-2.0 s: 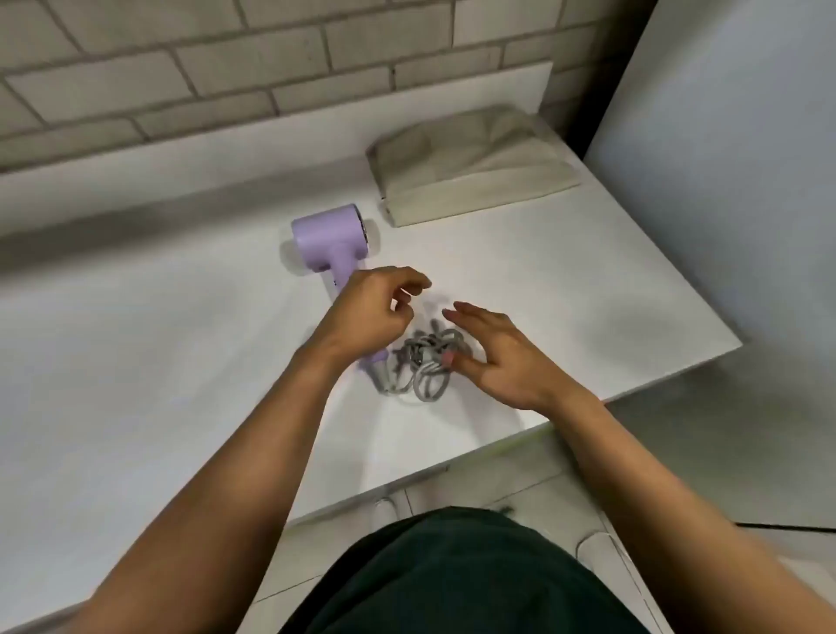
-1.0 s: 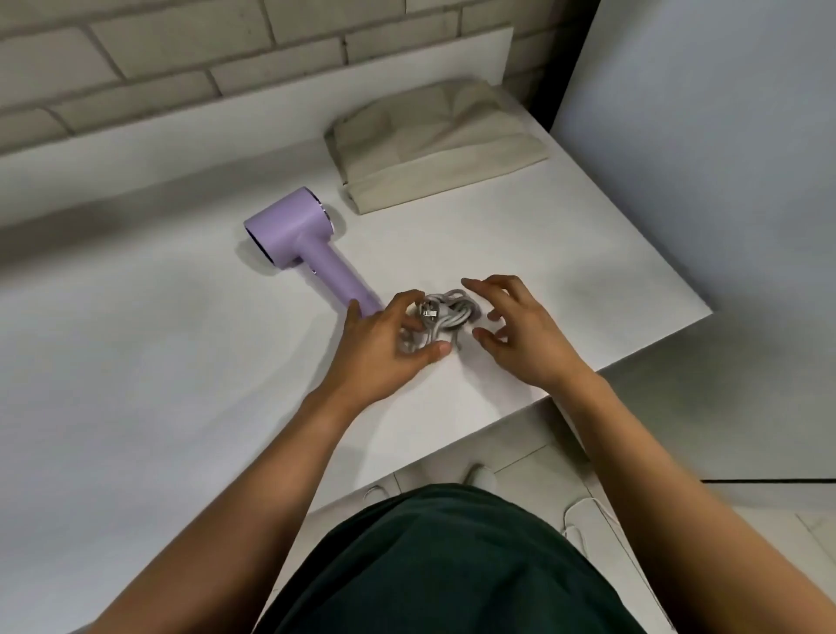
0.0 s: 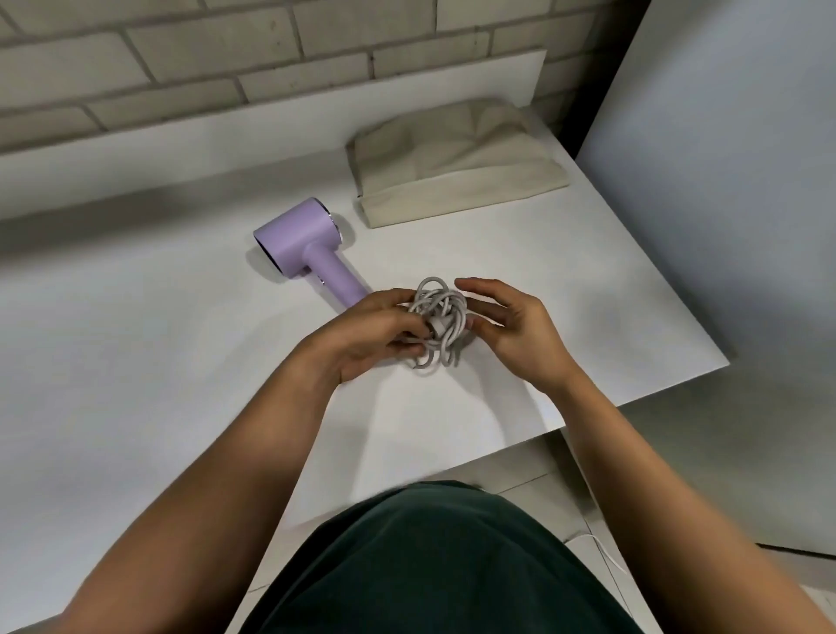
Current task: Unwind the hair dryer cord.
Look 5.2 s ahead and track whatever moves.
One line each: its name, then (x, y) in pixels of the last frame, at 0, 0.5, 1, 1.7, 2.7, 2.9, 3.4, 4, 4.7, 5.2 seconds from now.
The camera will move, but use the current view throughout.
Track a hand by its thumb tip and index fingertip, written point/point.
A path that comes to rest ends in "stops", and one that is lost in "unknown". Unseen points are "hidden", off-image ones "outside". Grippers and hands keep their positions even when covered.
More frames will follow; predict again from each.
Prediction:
grey power cord with plug: (438, 320) (437, 319) (441, 323) (435, 329) (432, 324) (430, 330) (438, 325) (440, 326) (447, 336) (446, 332)
left hand: (426, 336)/(442, 311) (444, 332)/(420, 301) (448, 352)/(441, 304) (429, 325)/(435, 293) (441, 326)/(417, 300) (440, 325)/(418, 301) (432, 340)/(429, 291) (444, 329)/(435, 292) (447, 325)/(449, 299) (443, 317)/(449, 298)
right hand: (470, 322)/(457, 289) (451, 336)/(448, 309) (450, 333)/(458, 313) (447, 359)/(455, 307) (440, 362)/(456, 331) (453, 358)/(457, 332) (479, 325)/(470, 320) (487, 315)/(492, 293) (470, 324)/(481, 306) (459, 334)/(456, 298)

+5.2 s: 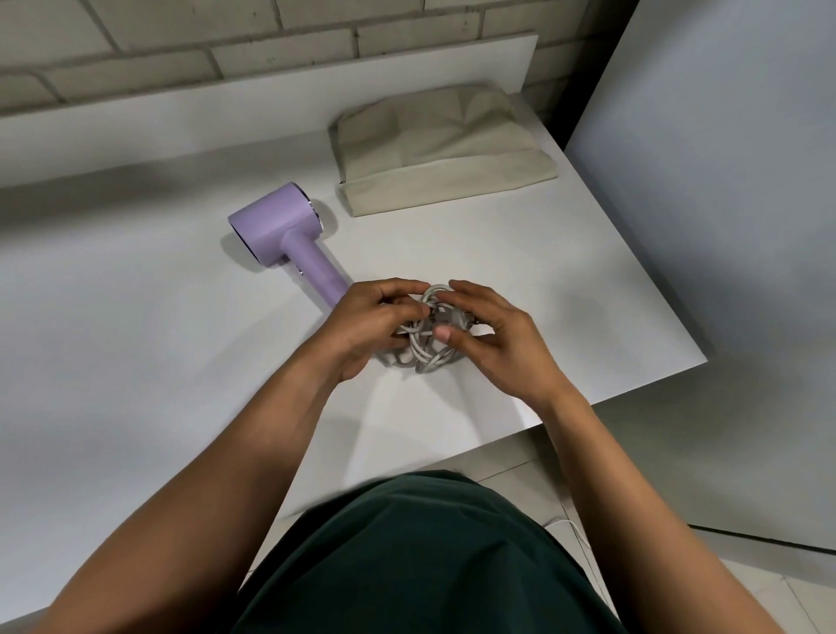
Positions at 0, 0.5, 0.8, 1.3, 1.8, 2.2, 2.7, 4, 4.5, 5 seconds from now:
grey power cord with plug: (428, 328) (431, 324) (432, 332) (427, 332) (433, 336) (432, 346) (440, 341) (453, 338) (461, 337) (461, 323)
left hand: (426, 311)/(432, 292) (411, 293)/(424, 293) (415, 318)/(424, 322) (410, 295)/(417, 293) (432, 296)/(427, 296) (399, 276)/(396, 289) (400, 267)/(412, 263) (384, 329)/(416, 308) (446, 375)/(428, 359) (431, 327)/(426, 321)
right hand: (442, 330)/(439, 293) (459, 325)/(455, 282) (452, 339)/(458, 272) (443, 343)/(435, 299) (444, 344)/(446, 309) (448, 342)/(462, 330) (473, 321)/(469, 322) (511, 295)/(496, 293) (535, 285)/(516, 269) (534, 295)/(519, 264)

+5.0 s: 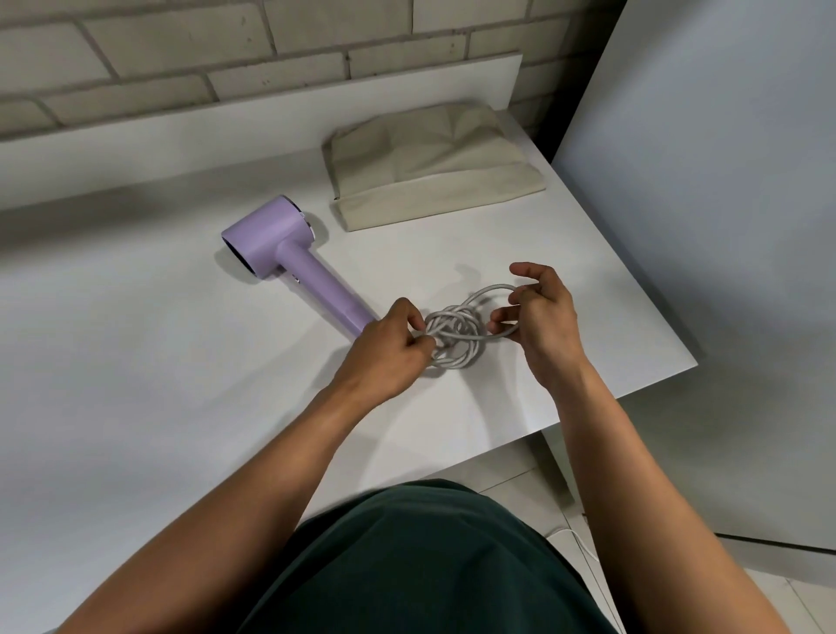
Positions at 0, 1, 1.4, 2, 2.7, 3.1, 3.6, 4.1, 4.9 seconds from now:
grey power cord with plug: (456, 333) (452, 330) (447, 345) (444, 332) (443, 354) (434, 350) (413, 337) (421, 329) (448, 307)
left hand: (426, 338)/(421, 332) (442, 328)/(456, 304) (441, 330)/(448, 330) (437, 320)/(447, 305) (439, 345)/(449, 325) (427, 332)/(437, 313) (403, 313)/(407, 299) (419, 303)/(417, 301) (423, 299)/(420, 277)
right hand: (526, 304)/(511, 274) (512, 273)/(492, 259) (468, 309)/(462, 299) (505, 273)/(495, 281) (480, 321)/(446, 310) (496, 310)/(470, 303) (570, 291)/(545, 271) (509, 311)/(511, 301) (477, 329)/(480, 328)

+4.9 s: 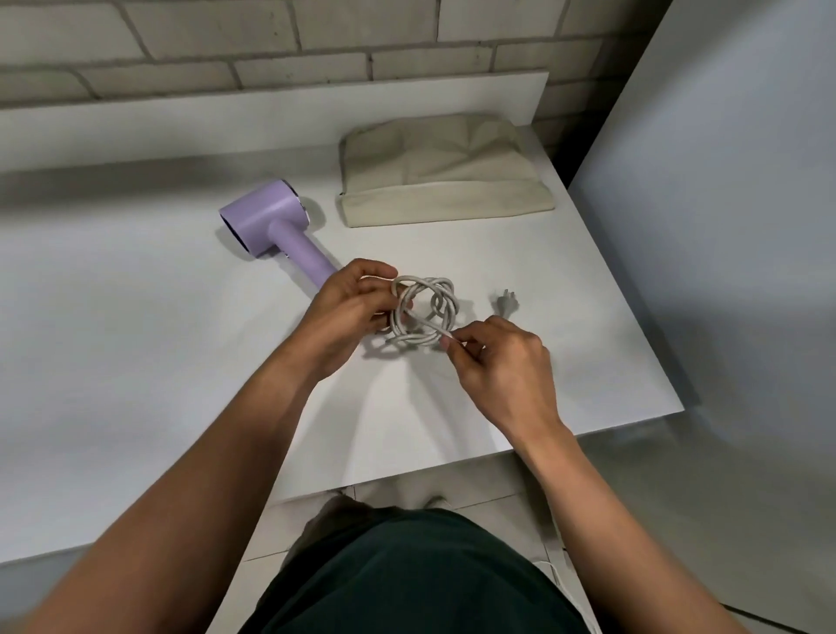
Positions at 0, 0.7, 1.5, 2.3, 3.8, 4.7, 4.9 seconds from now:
grey power cord with plug: (422, 312) (399, 323) (384, 341) (390, 349) (382, 347) (382, 357) (381, 354)
left hand: (398, 301)/(400, 279) (397, 275)/(416, 271) (409, 282)/(420, 278) (371, 307)/(377, 312) (384, 264)/(401, 256) (404, 253)/(420, 243) (412, 260)/(423, 253)
right hand: (448, 339)/(452, 338) (388, 353)/(436, 285) (410, 328)/(402, 318) (411, 347)/(413, 331) (406, 344)/(402, 326) (432, 284)/(438, 266) (466, 259)/(489, 300)

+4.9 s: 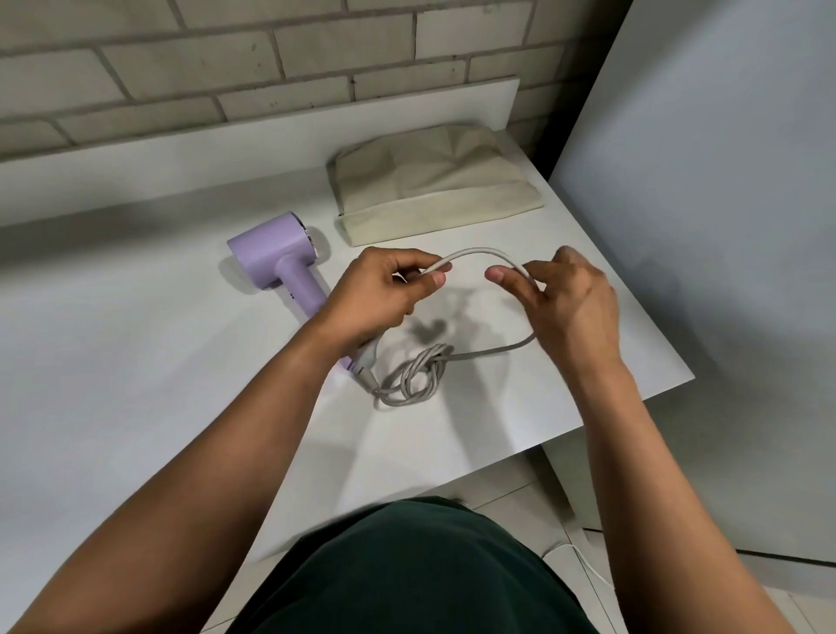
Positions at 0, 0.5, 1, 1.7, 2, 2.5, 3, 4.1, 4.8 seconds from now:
grey power cord with plug: (423, 367) (434, 358) (445, 318) (425, 325) (413, 322) (418, 314) (411, 315) (424, 329) (427, 335)
left hand: (441, 272)/(450, 264) (480, 332)/(465, 320) (395, 311)/(410, 290) (395, 327)/(410, 307) (413, 298)/(402, 289) (433, 314)/(414, 277) (406, 308)/(406, 283) (406, 305)/(405, 297) (415, 335)/(406, 306)
right hand: (496, 266)/(518, 301) (530, 235)/(502, 230) (508, 232)/(489, 225) (504, 292)/(488, 290) (503, 275)/(514, 279) (501, 273)/(498, 263) (473, 315)/(470, 310) (459, 287)/(450, 289) (489, 250)/(473, 243)

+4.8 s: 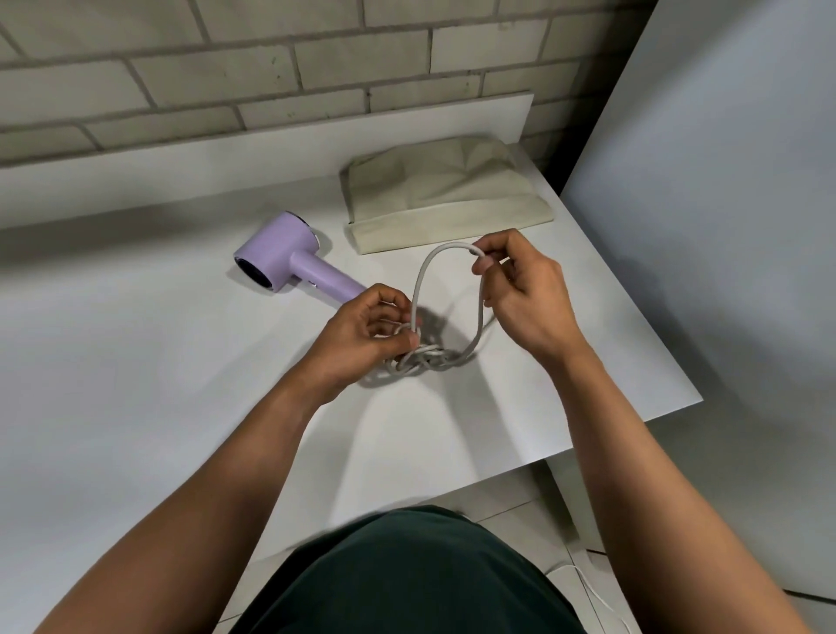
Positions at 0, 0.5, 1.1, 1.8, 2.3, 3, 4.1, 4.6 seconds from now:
grey power cord with plug: (427, 345) (429, 346) (417, 353) (411, 347) (403, 356) (404, 362) (407, 371) (413, 369)
left hand: (415, 344)/(408, 316) (427, 323)/(426, 325) (409, 295)/(420, 313) (431, 315)/(430, 306) (417, 306)/(428, 313) (418, 322)/(427, 318) (440, 347)/(425, 334) (414, 340)/(427, 332)
right hand: (491, 263)/(476, 255) (500, 248)/(501, 269) (509, 280)/(504, 285) (458, 266)/(457, 267) (510, 259)/(505, 216) (480, 252)/(471, 227) (447, 312)/(440, 303) (437, 318)/(431, 318)

